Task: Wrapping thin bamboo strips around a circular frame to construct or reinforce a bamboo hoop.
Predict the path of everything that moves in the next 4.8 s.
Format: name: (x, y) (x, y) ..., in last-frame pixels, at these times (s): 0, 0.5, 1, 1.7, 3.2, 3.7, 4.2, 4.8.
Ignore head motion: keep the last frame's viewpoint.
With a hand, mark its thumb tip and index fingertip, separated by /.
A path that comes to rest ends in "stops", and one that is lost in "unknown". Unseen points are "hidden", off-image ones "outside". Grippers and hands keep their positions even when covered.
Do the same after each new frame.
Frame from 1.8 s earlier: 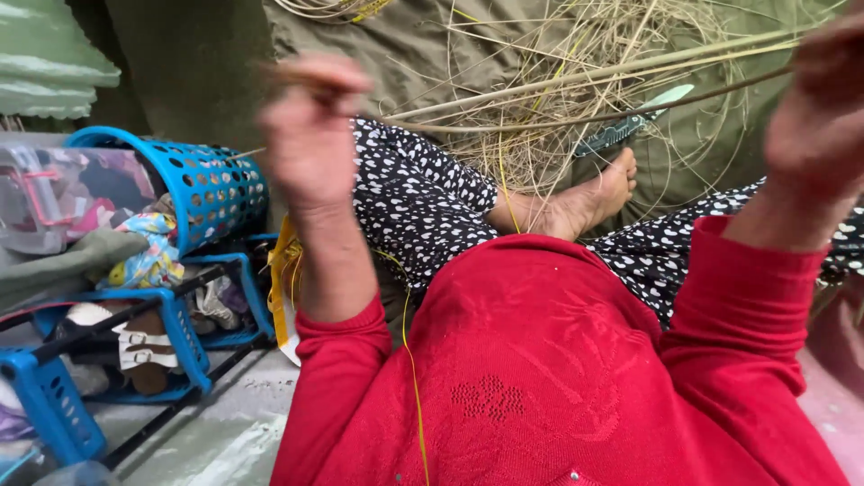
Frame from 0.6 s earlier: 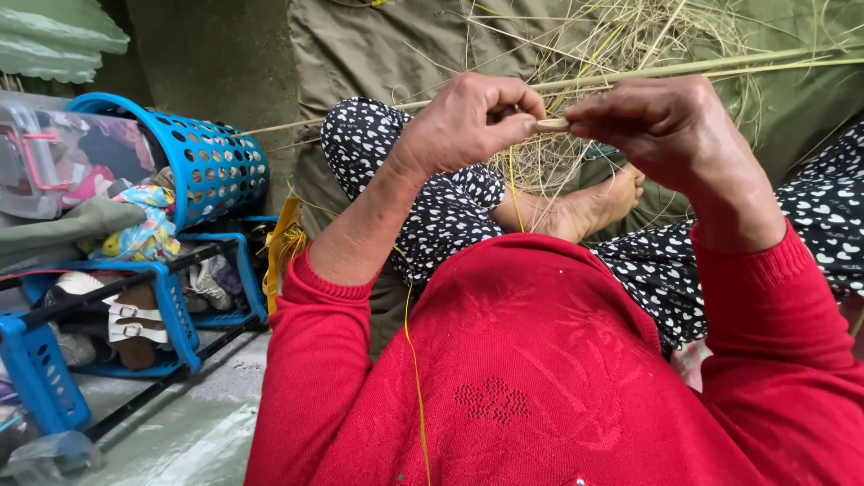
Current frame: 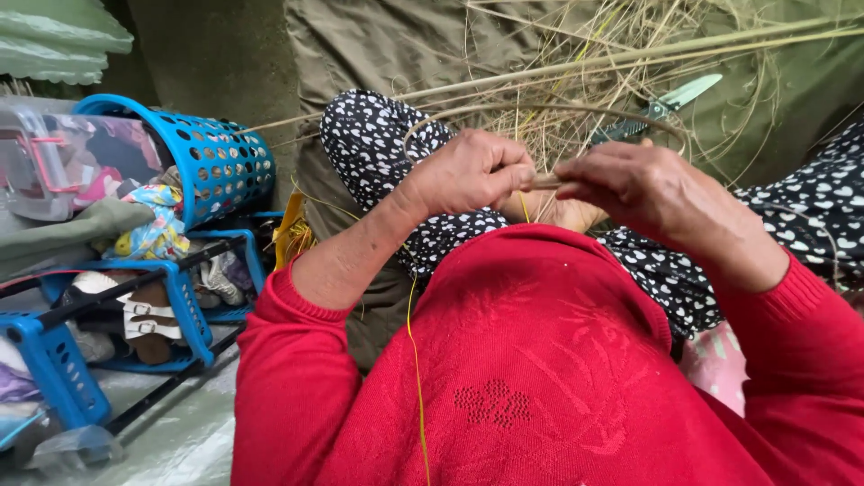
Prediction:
bamboo strip hoop: (547, 107) (550, 59) (437, 88) (531, 66) (505, 85) (492, 19) (596, 66) (626, 56)
thin yellow binding strip: (416, 364) (416, 364) (416, 364) (416, 364) (416, 364) (416, 364) (503, 331) (453, 362)
left hand: (522, 178)/(517, 192) (531, 219)/(532, 238) (549, 229)/(554, 235) (547, 185)/(552, 167) (566, 181)/(577, 183) (459, 97)/(471, 101) (536, 135)/(549, 146) (554, 133)/(566, 146)
right hand: (570, 196)/(556, 175) (569, 234)/(574, 235) (572, 240)/(571, 241) (587, 181)/(578, 174) (625, 194)/(621, 152) unknown

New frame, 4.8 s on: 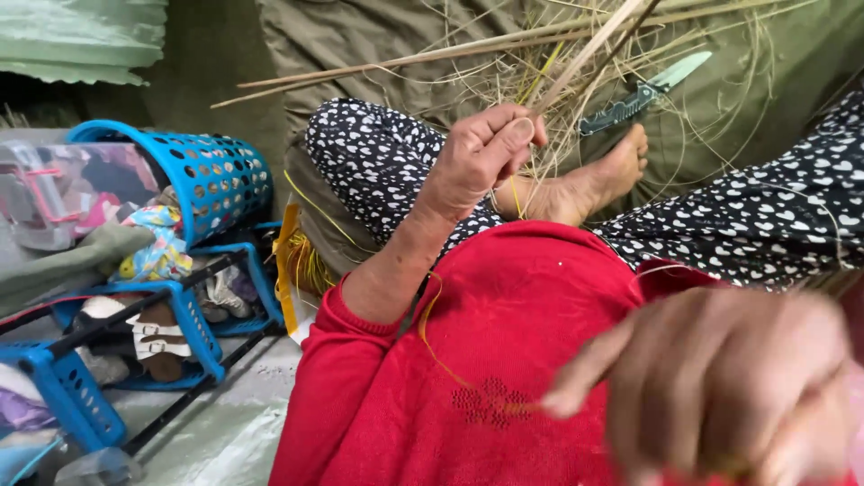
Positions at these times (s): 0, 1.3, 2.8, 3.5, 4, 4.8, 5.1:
bamboo strip hoop: (594, 47) (632, 72) (632, 49) (642, 61) (637, 60) (612, 168) (654, 182)
thin yellow binding strip: (445, 367) (528, 232) (736, 110) (745, 112) (740, 112) (759, 3) (547, 187)
left hand: (530, 131)/(543, 142) (553, 154)/(553, 140) (550, 137)/(550, 115) (558, 139)/(563, 115) (555, 137)/(559, 112) (561, 183)/(560, 176) (528, 209)/(531, 206)
right hand: (755, 436)/(766, 473) (568, 150)/(594, 121) (574, 144)/(574, 138) (586, 139)/(589, 149) (569, 143)/(573, 149) (617, 157)/(576, 137) (564, 162)/(566, 166)

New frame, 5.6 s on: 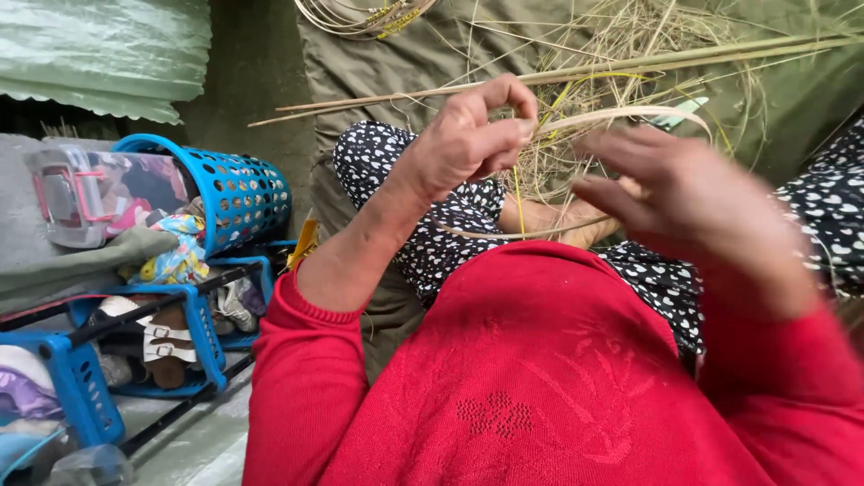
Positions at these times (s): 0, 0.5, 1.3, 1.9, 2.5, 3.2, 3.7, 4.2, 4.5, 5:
bamboo strip hoop: (635, 111) (659, 112) (613, 227) (678, 112) (665, 121) (663, 157) (684, 194) (686, 134) (691, 118) (683, 108)
thin yellow binding strip: (715, 128) (576, 136) (691, 157) (695, 133) (597, 128) (590, 154) (658, 144) (740, 132) (807, 123) (603, 120)
left hand: (527, 137)/(530, 125) (566, 132)/(569, 129) (580, 147)/(592, 134) (572, 121)/(586, 112) (571, 126)/(584, 115) (578, 158)/(594, 146) (604, 181)/(620, 166) (607, 133)/(617, 120) (600, 113)/(603, 112) (597, 111)/(603, 97)
right hand: (588, 185)/(581, 160) (579, 158)/(571, 152) (591, 125)/(580, 113) (569, 136)/(570, 124) (602, 138)/(607, 166) (619, 96)/(638, 88) unknown

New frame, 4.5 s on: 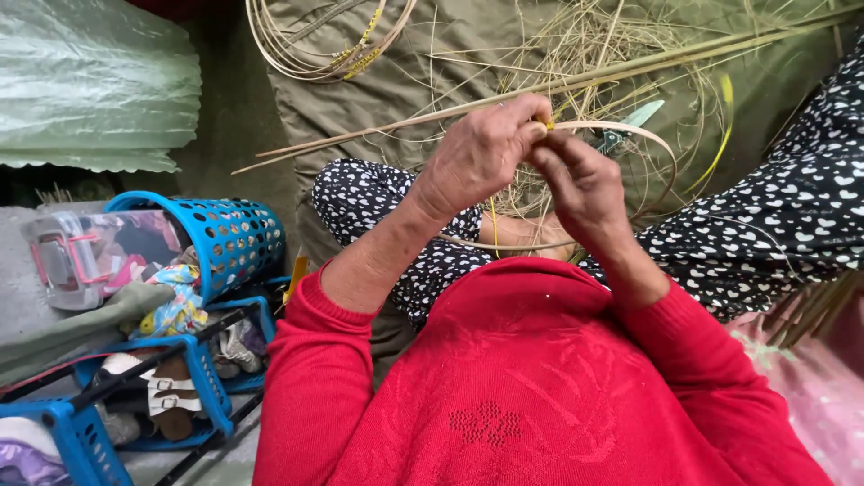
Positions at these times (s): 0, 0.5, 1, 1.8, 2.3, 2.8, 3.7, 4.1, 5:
bamboo strip hoop: (621, 127) (616, 118) (578, 239) (626, 121) (622, 121) (616, 144) (618, 116) (632, 150) (613, 106)
thin yellow binding strip: (726, 121) (546, 135) (623, 164) (657, 86) (552, 126) (665, 158) (551, 122) (569, 139) (551, 118)
left hand: (541, 130)/(543, 129) (541, 127)/(544, 114) (537, 132)/(536, 118) (537, 117)/(546, 117) (542, 121)/(557, 113) (539, 143)/(549, 136) (535, 116)/(547, 108) (538, 144)/(549, 126) (517, 109)/(533, 112)
right hand: (538, 158)/(533, 138) (548, 156)/(541, 156) (550, 109)/(544, 107) (802, 90)/(754, 84) (550, 151)/(547, 150) (585, 76)/(580, 67) (544, 146)/(549, 158) (552, 107)/(542, 102) (546, 151)/(544, 116)

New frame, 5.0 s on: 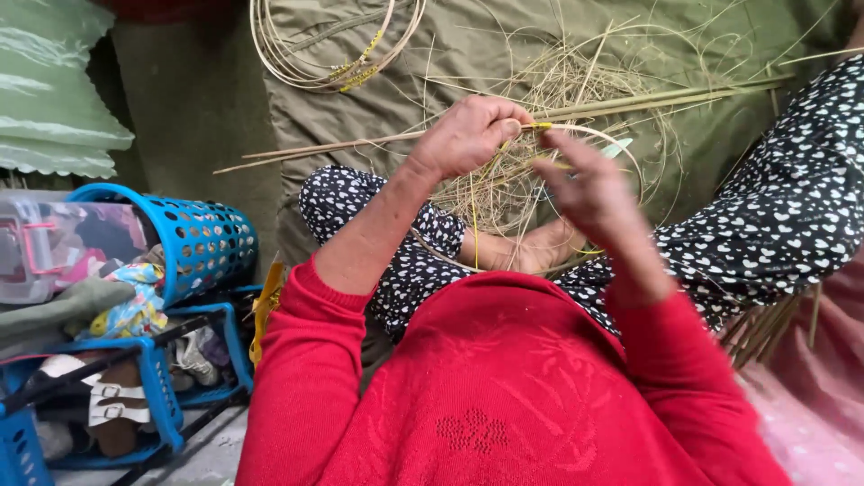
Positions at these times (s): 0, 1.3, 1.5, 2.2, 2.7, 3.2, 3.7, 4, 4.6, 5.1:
bamboo strip hoop: (601, 135) (600, 197) (624, 247) (507, 63) (608, 106) (604, 117) (627, 154) (527, 290) (522, 288) (636, 170)
thin yellow binding strip: (544, 142) hidden hidden hidden (533, 101) (519, 136) (572, 150) (560, 134) (664, 138) (575, 155)
left hand: (514, 131)/(528, 135) (522, 187)/(536, 186) (549, 222)/(556, 220) (448, 53)/(452, 58) (508, 111)/(516, 102) (503, 125)/(504, 120) (529, 162)/(552, 136) (515, 135)/(531, 139) (517, 136)/(516, 131) (533, 163)/(544, 152)

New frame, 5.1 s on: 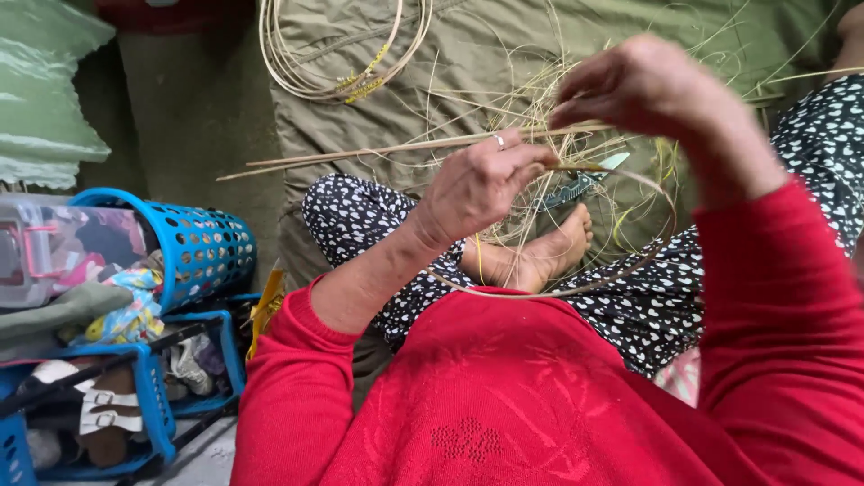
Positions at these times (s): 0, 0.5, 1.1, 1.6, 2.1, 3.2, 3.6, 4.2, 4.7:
bamboo strip hoop: (641, 180) (608, 158) (605, 140) (537, 289) (580, 138) (603, 159) (605, 142) (633, 164) (600, 145)
thin yellow binding strip: (581, 165) (589, 127) (506, 154) (637, 201) (532, 125) (562, 116) (530, 170) (558, 149) (589, 279)
left hand: (541, 171)/(552, 161) (504, 143)/(520, 144) (506, 140)/(510, 140) (518, 169)/(537, 146) (491, 144)/(507, 139) (502, 162)/(515, 153) (494, 144)/(510, 140) (527, 162)/(540, 146) (523, 147)/(531, 144)
right hand: (567, 117)/(563, 103) (843, 74)/(770, 76) (513, 175)/(503, 171) (539, 136)/(538, 132) (603, 154)/(595, 138) (629, 79)/(641, 67) (553, 183)/(551, 159) (579, 120)/(579, 114) (587, 179)/(582, 165)

